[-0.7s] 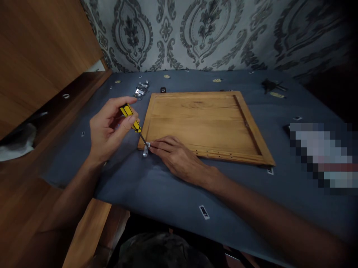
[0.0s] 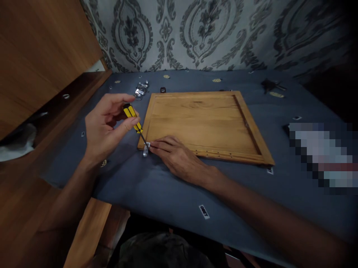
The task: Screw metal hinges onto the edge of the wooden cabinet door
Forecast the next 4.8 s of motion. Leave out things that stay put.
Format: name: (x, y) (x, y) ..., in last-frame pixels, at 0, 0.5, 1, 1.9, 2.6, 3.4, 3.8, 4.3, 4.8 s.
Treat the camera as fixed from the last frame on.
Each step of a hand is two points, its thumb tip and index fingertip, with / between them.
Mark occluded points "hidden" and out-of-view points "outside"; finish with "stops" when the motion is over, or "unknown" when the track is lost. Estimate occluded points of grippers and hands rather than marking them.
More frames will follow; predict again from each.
yellow and black screwdriver: (135, 123) (128, 117) (134, 123) (137, 122) (135, 124) (132, 121) (135, 122) (134, 123) (136, 126)
left hand: (144, 121)/(136, 100) (133, 108)/(124, 92) (140, 119)/(132, 102) (140, 119)/(142, 102) (145, 124)/(139, 104) (135, 114)/(129, 99) (139, 117)/(133, 104) (143, 119)/(131, 105) (146, 126)/(133, 109)

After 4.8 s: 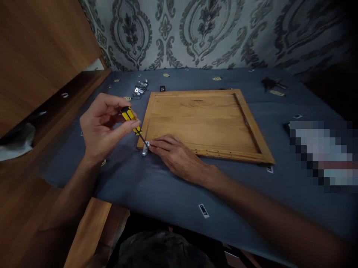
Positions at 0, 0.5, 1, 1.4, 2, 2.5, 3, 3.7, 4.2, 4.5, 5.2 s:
yellow and black screwdriver: (134, 124) (134, 124) (132, 123) (134, 122) (135, 122) (138, 123) (135, 123) (130, 118) (132, 121) (134, 123) (138, 124)
left hand: (145, 124)/(131, 107) (144, 123)/(130, 106) (144, 126)/(128, 104) (146, 126)/(132, 104) (142, 122)/(135, 101) (142, 121)/(144, 104) (144, 121)/(140, 105) (131, 111)/(126, 92) (138, 117)/(135, 100) (143, 121)/(136, 100) (147, 122)/(145, 101)

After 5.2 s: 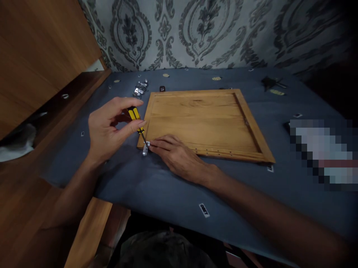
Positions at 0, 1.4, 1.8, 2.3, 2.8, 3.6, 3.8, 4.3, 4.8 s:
yellow and black screwdriver: (138, 124) (136, 123) (136, 123) (135, 122) (137, 123) (139, 124) (139, 124) (130, 119) (133, 121)
left hand: (147, 121)/(145, 102) (139, 120)/(141, 101) (137, 118)/(135, 99) (139, 119)/(136, 98) (141, 120)/(138, 100) (144, 121)/(143, 103) (144, 124)/(144, 105) (130, 110)/(122, 93) (139, 116)/(133, 101)

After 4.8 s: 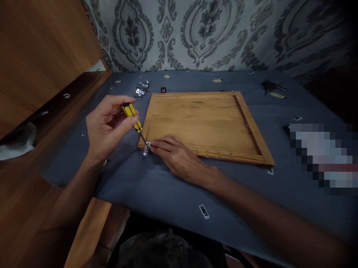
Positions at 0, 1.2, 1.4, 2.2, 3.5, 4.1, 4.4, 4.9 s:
yellow and black screwdriver: (135, 122) (137, 125) (139, 127) (137, 127) (139, 132) (129, 126) (130, 127) (132, 127)
left hand: (140, 117)/(135, 101) (143, 124)/(137, 111) (145, 124)/(141, 111) (141, 121)/(143, 107) (141, 126)/(149, 114) (129, 121)/(132, 105) (131, 123)/(133, 107) (136, 123)/(136, 108)

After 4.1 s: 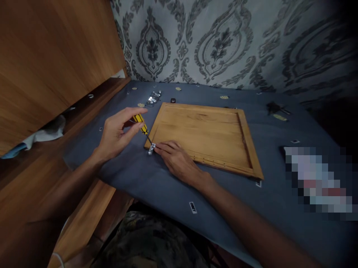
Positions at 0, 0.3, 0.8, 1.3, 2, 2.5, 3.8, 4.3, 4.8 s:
yellow and black screwdriver: (143, 127) (144, 128) (145, 129) (152, 132) (154, 129) (152, 128) stops
left hand: (144, 124)/(148, 112) (145, 125)/(148, 114) (149, 126)/(149, 115) (157, 131)/(161, 120) (157, 126)/(163, 116) (157, 126)/(160, 116) (155, 124)/(158, 114) (154, 128)/(159, 118) (155, 126)/(158, 117)

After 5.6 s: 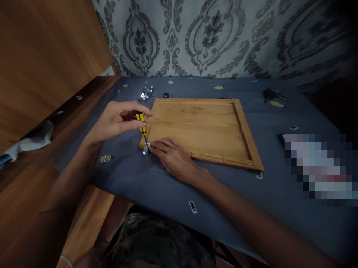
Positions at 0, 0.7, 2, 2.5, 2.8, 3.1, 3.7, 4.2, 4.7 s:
yellow and black screwdriver: (143, 127) (132, 118) (138, 129) (141, 129) (142, 129) (140, 130) (143, 126) (129, 118) (135, 125)
left hand: (150, 126)/(151, 116) (136, 113)/(137, 99) (148, 127)/(142, 119) (148, 128)/(148, 119) (149, 128)/(149, 120) (146, 112)/(148, 122) (150, 101)/(140, 124) (131, 77)/(128, 112) (136, 94)/(135, 120)

